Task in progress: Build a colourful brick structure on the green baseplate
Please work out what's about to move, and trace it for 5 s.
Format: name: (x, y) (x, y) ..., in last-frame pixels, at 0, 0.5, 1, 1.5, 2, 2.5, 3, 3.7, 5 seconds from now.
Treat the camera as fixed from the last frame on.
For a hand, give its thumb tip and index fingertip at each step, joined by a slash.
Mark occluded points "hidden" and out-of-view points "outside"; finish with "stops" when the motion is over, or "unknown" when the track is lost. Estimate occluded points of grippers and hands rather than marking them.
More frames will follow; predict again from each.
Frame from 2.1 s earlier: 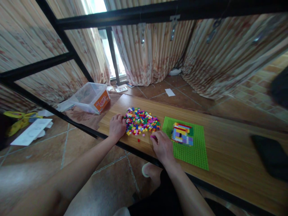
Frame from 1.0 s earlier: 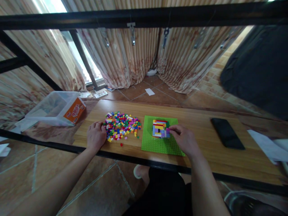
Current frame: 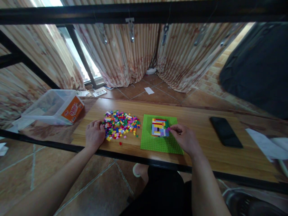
right hand: (171, 129)/(169, 130) (168, 130)/(168, 128) (167, 130)/(168, 129) (166, 131)/(167, 129) (166, 131)/(167, 130) (169, 124)/(168, 126) (167, 124)/(166, 127) (129, 146)/(125, 144) (114, 131)/(113, 130)

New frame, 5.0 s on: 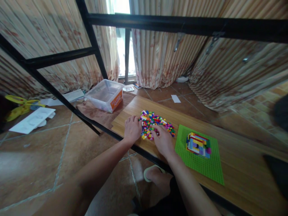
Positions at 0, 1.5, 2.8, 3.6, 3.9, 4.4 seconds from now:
right hand: (152, 131)/(150, 129) (164, 135)/(161, 134) (212, 151)/(209, 150) (213, 149)/(207, 148) (210, 149)/(207, 148) (207, 148)/(205, 147)

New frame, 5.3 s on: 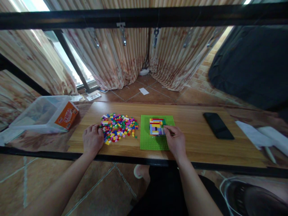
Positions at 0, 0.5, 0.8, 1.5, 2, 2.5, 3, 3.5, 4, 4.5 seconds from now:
small yellow brick: hidden hidden hidden hidden (133, 136) (133, 136) (134, 136) (146, 128) (165, 125) (165, 126)
right hand: (165, 129)/(163, 127) (164, 127)/(164, 126) (165, 127)/(165, 127) (150, 138)/(146, 137) (136, 139)/(136, 138) (140, 138)/(137, 139) (134, 137)/(135, 135) (145, 129)/(145, 128) (166, 127)/(163, 125) (166, 127)/(164, 126)

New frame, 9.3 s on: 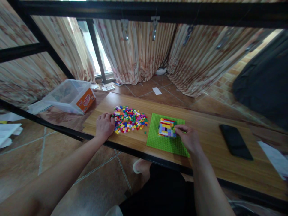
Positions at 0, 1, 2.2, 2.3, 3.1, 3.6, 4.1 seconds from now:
right hand: (175, 128)/(173, 128) (175, 128)/(176, 128) (144, 130)/(141, 128) (142, 123)/(140, 122) (135, 119)/(136, 120) (128, 119)/(128, 115) (120, 115)/(121, 114)

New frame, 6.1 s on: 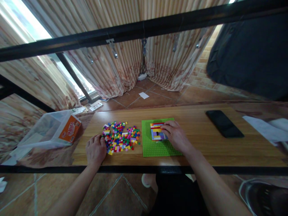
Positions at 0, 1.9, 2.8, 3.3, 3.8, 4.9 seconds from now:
small pink brick: hidden hidden hidden (130, 135) (166, 130) (160, 131)

